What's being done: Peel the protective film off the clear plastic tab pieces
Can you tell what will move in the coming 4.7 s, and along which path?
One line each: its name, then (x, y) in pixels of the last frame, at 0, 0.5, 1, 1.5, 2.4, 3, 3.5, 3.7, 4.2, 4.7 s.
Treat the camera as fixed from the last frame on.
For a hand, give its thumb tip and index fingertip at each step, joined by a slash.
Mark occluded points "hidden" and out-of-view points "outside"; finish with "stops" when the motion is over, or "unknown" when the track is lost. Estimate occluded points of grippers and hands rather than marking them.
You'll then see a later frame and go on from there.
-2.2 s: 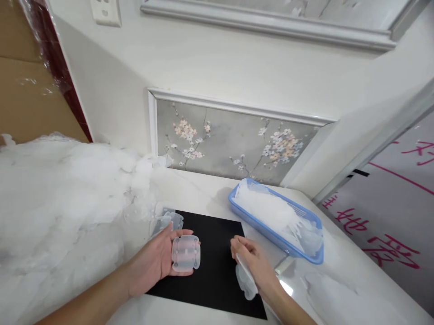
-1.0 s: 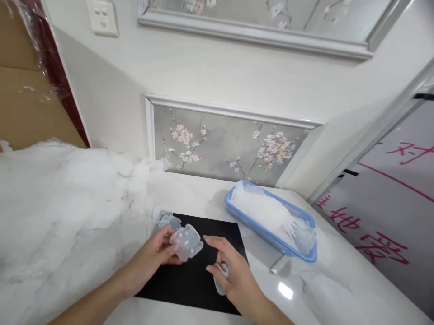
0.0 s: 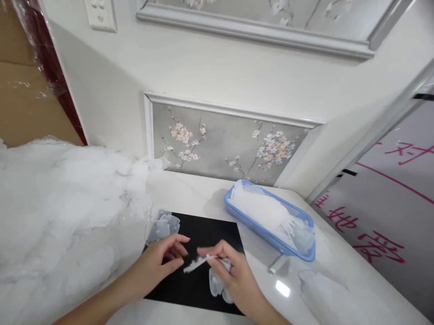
stack of clear plastic pieces: (220, 282) (234, 291) (236, 277) (218, 284) (241, 298) (229, 281) (218, 278) (219, 286) (239, 298) (240, 296)
clear plastic tab piece: (197, 264) (204, 250) hidden hidden hidden hidden hidden hidden hidden hidden
clear plastic tab piece: hidden (165, 222) (184, 253) (194, 261) (203, 260) hidden hidden hidden hidden hidden
clear plastic tab piece: hidden hidden (168, 226) (168, 226) (167, 238) (189, 261) (192, 261) (196, 267) (201, 264) (203, 262)
clear plastic tab piece: hidden hidden hidden hidden (164, 218) (164, 218) (164, 218) (164, 218) (171, 225) (177, 242)
left hand: (181, 259)/(188, 244) (166, 230)/(159, 237) (178, 237)/(176, 243) (181, 243)/(181, 248) (163, 240)/(170, 224) (185, 254)/(188, 233) (169, 274)/(190, 234) (172, 253)/(184, 228) (166, 227)/(165, 231) (179, 239)/(175, 225)
right hand: (209, 255)/(210, 261) (216, 254)/(209, 241) (218, 244)/(234, 259) (206, 258)/(199, 263) (213, 260)/(207, 247) (217, 256)/(231, 262) (212, 272)/(197, 255) (208, 261)/(211, 268) (211, 263)/(208, 251) (213, 261)/(209, 250)

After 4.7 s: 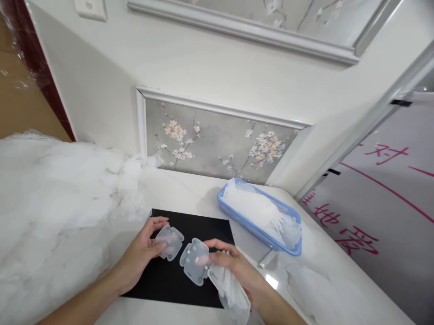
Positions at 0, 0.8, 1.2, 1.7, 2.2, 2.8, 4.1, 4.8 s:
stack of clear plastic pieces: (231, 292) (207, 277) (224, 292) (226, 292) (223, 269) (212, 282) (223, 276) (210, 274)
clear plastic tab piece: (169, 242) (180, 262) (196, 258) (196, 256) hidden hidden hidden hidden
clear plastic tab piece: hidden hidden (146, 216) (163, 229) (182, 257) (183, 259) (179, 262) (182, 265)
left hand: (171, 238)/(167, 224) (164, 229)/(184, 229) (147, 223)/(152, 213) (161, 224)/(158, 231) (169, 231)/(181, 237) (167, 231)/(184, 239) (174, 240)/(168, 255) (169, 233)/(176, 247)
right hand: (205, 259)/(202, 249) (191, 276)/(186, 257) (204, 251)/(209, 258) (207, 255)/(198, 245) (214, 245)/(226, 260) (208, 267)/(189, 252) (215, 238)/(209, 240) (200, 266)/(190, 248)

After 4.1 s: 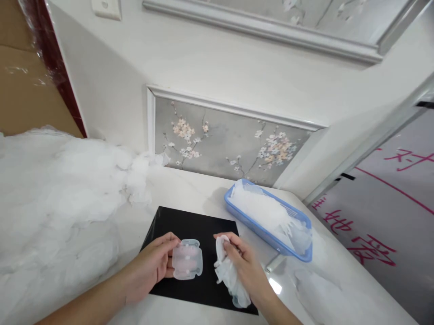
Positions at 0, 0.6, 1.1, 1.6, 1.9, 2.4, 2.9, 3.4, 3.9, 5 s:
stack of clear plastic pieces: (231, 275) (217, 272) (217, 283) (242, 297) (242, 296) (269, 216) hidden hidden hidden hidden
clear plastic tab piece: (187, 259) (189, 262) (192, 259) (205, 250) (206, 249) hidden hidden hidden hidden hidden
small bunch of clear plastic pieces: hidden hidden hidden hidden (130, 252) (163, 246) (173, 242) (175, 243) (177, 246) (180, 255)
clear plastic tab piece: hidden hidden hidden hidden hidden hidden hidden hidden (235, 261) (209, 282)
left hand: (182, 237)/(175, 251) (177, 230)/(183, 244) (174, 239)/(179, 242) unknown
right hand: (222, 237)/(216, 239) (207, 264)/(197, 246) (210, 256)/(202, 260) (220, 246)/(219, 264) (220, 245)/(221, 264) (254, 194)/(252, 203) (277, 183)/(273, 186) (305, 199)/(298, 193) (291, 208)/(285, 202) (193, 266)/(187, 266)

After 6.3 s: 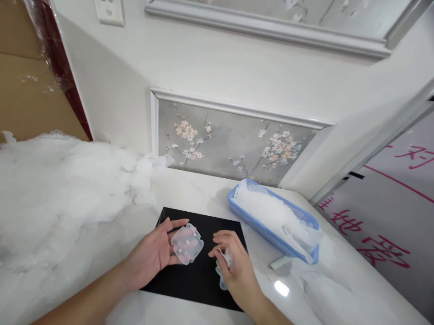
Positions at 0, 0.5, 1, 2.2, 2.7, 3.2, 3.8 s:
blue plastic basket: (273, 221) (273, 221) (273, 221) (273, 221) (273, 221) (277, 204) (294, 200)
clear plastic tab piece: (223, 276) (232, 289) (237, 290) (233, 296) hidden hidden hidden
clear plastic tab piece: (187, 243) (203, 249) (208, 249) hidden hidden hidden hidden
clear plastic tab piece: (182, 251) (181, 248) (179, 240) (203, 252) (246, 222) hidden hidden
left hand: (170, 217)/(187, 221) (184, 244)/(190, 234) (180, 228)/(173, 238) (182, 243)/(189, 242) (182, 235)/(185, 236) (282, 197)/(265, 177) (265, 169)/(256, 158)
right hand: (219, 249)/(215, 248) (214, 241)/(216, 250) (217, 237)/(214, 241) (213, 247)/(209, 251) (251, 210)/(250, 212) (290, 179)/(289, 185) (307, 226)/(307, 223)

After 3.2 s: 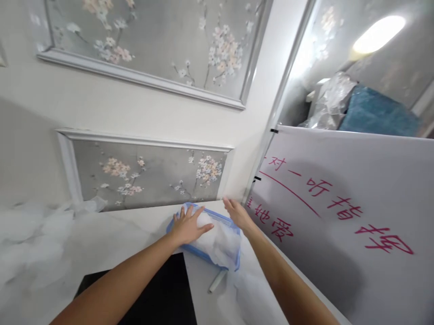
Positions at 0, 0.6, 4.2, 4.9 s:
blue plastic basket: (207, 237) (212, 232) (201, 255) (198, 248)
left hand: (212, 226)/(202, 207) (192, 206)/(188, 194) unknown
right hand: (219, 205)/(220, 209) (234, 247)/(233, 244) (193, 266)/(194, 250) outside

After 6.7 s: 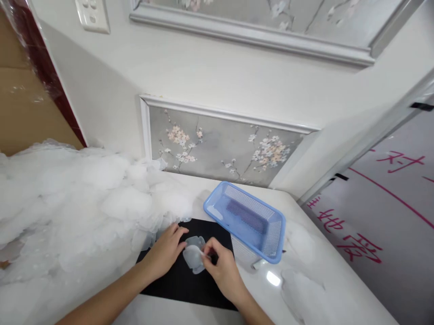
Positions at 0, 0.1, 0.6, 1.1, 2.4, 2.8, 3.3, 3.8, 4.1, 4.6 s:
clear plastic tab piece: (194, 257) (213, 251) (208, 249) (205, 246) (203, 249) (210, 247) (204, 250) (205, 251) stops
clear plastic tab piece: (194, 244) (196, 249) (178, 248) (176, 247) (179, 252) (178, 245) (178, 243) (178, 244) (179, 245) (180, 248)
left hand: (184, 244)/(191, 237) (193, 255)/(198, 245) (179, 234)/(176, 241) (169, 227)/(181, 230) (165, 268)/(185, 232) (178, 249)/(182, 240) (176, 233)/(180, 231) (170, 227)/(182, 230) stops
right hand: (205, 254)/(210, 257) (215, 245)/(224, 250) (226, 234)/(210, 235) (227, 229)/(208, 230) (214, 267)/(210, 228) (208, 250)/(205, 242) (217, 240)/(205, 237) (216, 240)/(207, 241) (213, 243)/(215, 248) (212, 244)/(212, 245)

